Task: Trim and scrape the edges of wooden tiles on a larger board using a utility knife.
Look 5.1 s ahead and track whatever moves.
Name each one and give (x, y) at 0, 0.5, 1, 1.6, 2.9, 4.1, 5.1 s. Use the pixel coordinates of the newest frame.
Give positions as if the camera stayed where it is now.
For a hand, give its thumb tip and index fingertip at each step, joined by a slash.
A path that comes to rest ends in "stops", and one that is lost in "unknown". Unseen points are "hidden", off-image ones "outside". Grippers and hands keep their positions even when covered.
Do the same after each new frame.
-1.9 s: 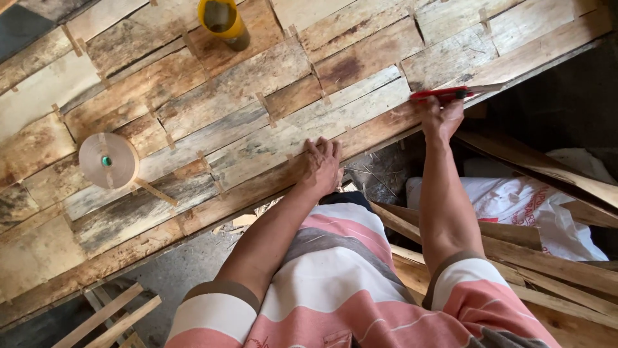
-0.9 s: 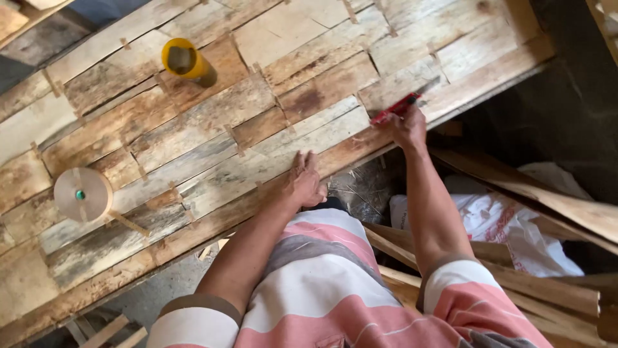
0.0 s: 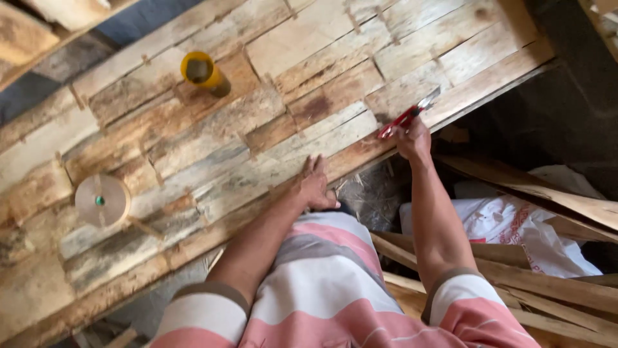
red utility knife: (409, 114) (419, 144) (395, 179) (381, 160) (306, 59) (309, 52) (284, 22)
yellow cup with sponge inside: (203, 72) (203, 72) (181, 57) (167, 51) (204, 83) stops
left hand: (335, 205)/(321, 181) (310, 171)/(309, 170) (241, 69)/(204, 57) (218, 64)/(189, 53) (293, 127)/(272, 101) (292, 125)/(277, 97) (296, 129)/(285, 97)
right hand: (393, 128)/(402, 120) (398, 148)/(404, 140) (375, 183)/(382, 177) (362, 167)/(371, 161) (298, 77)/(302, 68) (308, 71)/(308, 64) (281, 47)/(281, 40)

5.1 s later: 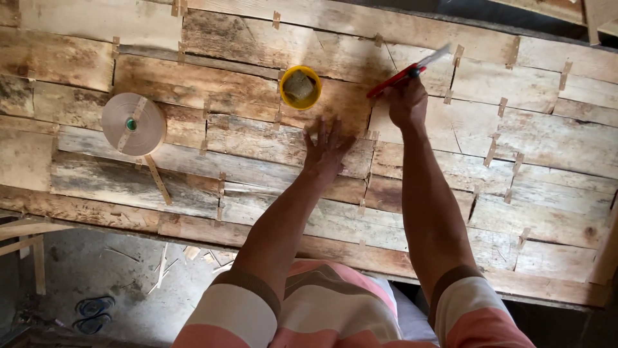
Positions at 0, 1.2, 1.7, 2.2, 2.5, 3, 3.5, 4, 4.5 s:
red utility knife: (409, 72) (408, 78) (406, 75) (426, 19) (420, 20) (417, 26) stops
right hand: (388, 90)/(393, 84) (391, 95)/(397, 90) (388, 92)/(394, 86) (398, 29)/(404, 25) (395, 35)/(406, 27) (394, 34)/(406, 29) (394, 31)/(410, 28) (390, 36)/(408, 31) (388, 37)/(406, 38)

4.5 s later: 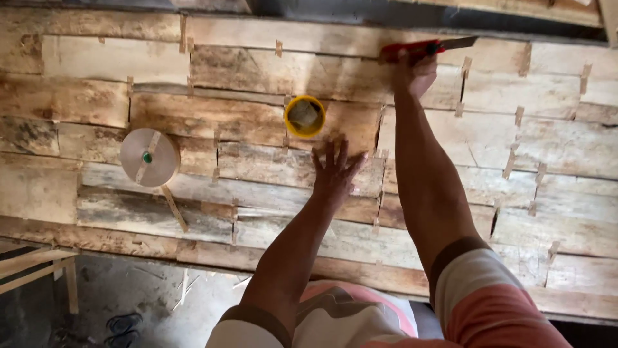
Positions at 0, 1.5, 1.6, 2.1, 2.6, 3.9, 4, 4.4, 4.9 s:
red utility knife: (429, 47) (421, 53) (428, 54) (509, 73) (511, 68) (523, 81) (517, 74) (520, 69) (509, 73)
right hand: (396, 57)/(415, 56) (394, 61)/(403, 55) (405, 60)/(413, 55) (482, 69)/(500, 67) (482, 61)/(502, 64) (495, 76)/(512, 74) (487, 69)/(503, 68) (489, 65)/(514, 60) (479, 70)/(496, 67)

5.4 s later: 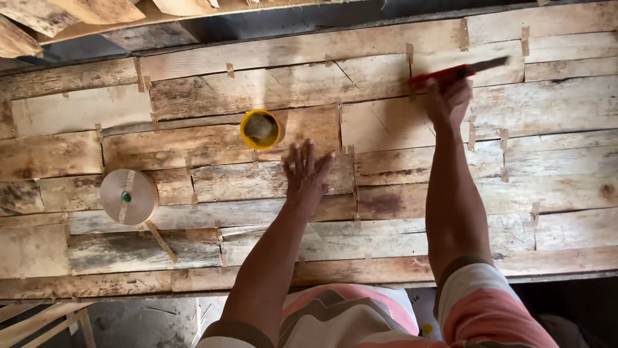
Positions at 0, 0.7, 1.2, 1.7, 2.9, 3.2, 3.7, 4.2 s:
red utility knife: (459, 72) (451, 83) (451, 86) (449, 85) (464, 85) (466, 84) (451, 80) (466, 80)
right hand: (430, 81)/(437, 77) (424, 89)/(430, 85) (428, 93)/(427, 91) (424, 98)/(425, 95) (438, 94)/(444, 88) (440, 93)/(442, 87) (430, 96)/(435, 93) (439, 92)/(445, 87)

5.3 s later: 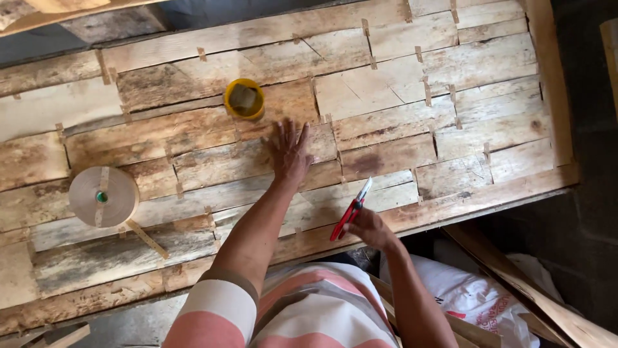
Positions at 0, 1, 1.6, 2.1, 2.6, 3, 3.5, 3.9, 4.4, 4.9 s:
red utility knife: (351, 211) (205, 76) (233, 16) (227, 16) (230, 16) (227, 10) (225, 6) (232, 18) (232, 22) (229, 24)
left hand: (315, 159)/(305, 123) (236, 208)/(205, 188) (237, 205)/(203, 184) (238, 204)/(205, 184) stops
right hand: (345, 227)/(347, 217) (206, 102)/(207, 101) (232, 46)/(233, 37) (219, 44)/(222, 38) (220, 37)/(222, 32) (218, 38)/(216, 34) (213, 33)/(211, 32) (225, 48)/(225, 38) (229, 51)/(231, 43) (230, 54)/(229, 45)

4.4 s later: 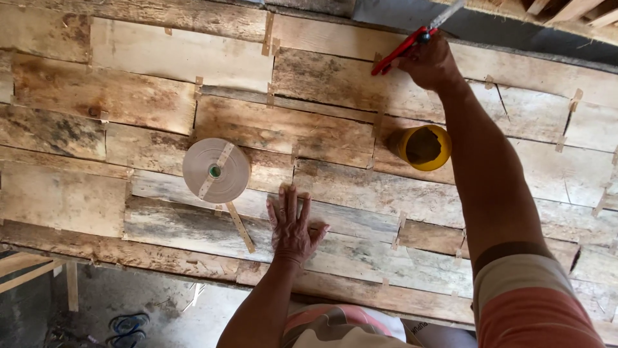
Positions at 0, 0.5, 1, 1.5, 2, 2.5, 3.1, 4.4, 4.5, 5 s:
red utility knife: (418, 36) (413, 36) (415, 35) (423, 40) (422, 48) (404, 57) (305, 58) (321, 144) (329, 143) (403, 262)
left hand: (328, 226)/(307, 192) (329, 227)/(308, 193) (333, 228)/(312, 193) (335, 229)/(314, 193) (336, 229)/(315, 195) (330, 229)/(307, 195) (328, 233)/(302, 195) (326, 238)/(301, 198) stops
right hand: (393, 64)/(401, 57) (392, 66)/(397, 57) (393, 63)/(402, 57) (401, 67)/(412, 60) (407, 81)/(408, 74) (363, 89)/(365, 83) (282, 78)/(289, 75) (306, 153)/(305, 151) (308, 158)/(308, 157) (384, 251)/(390, 247)

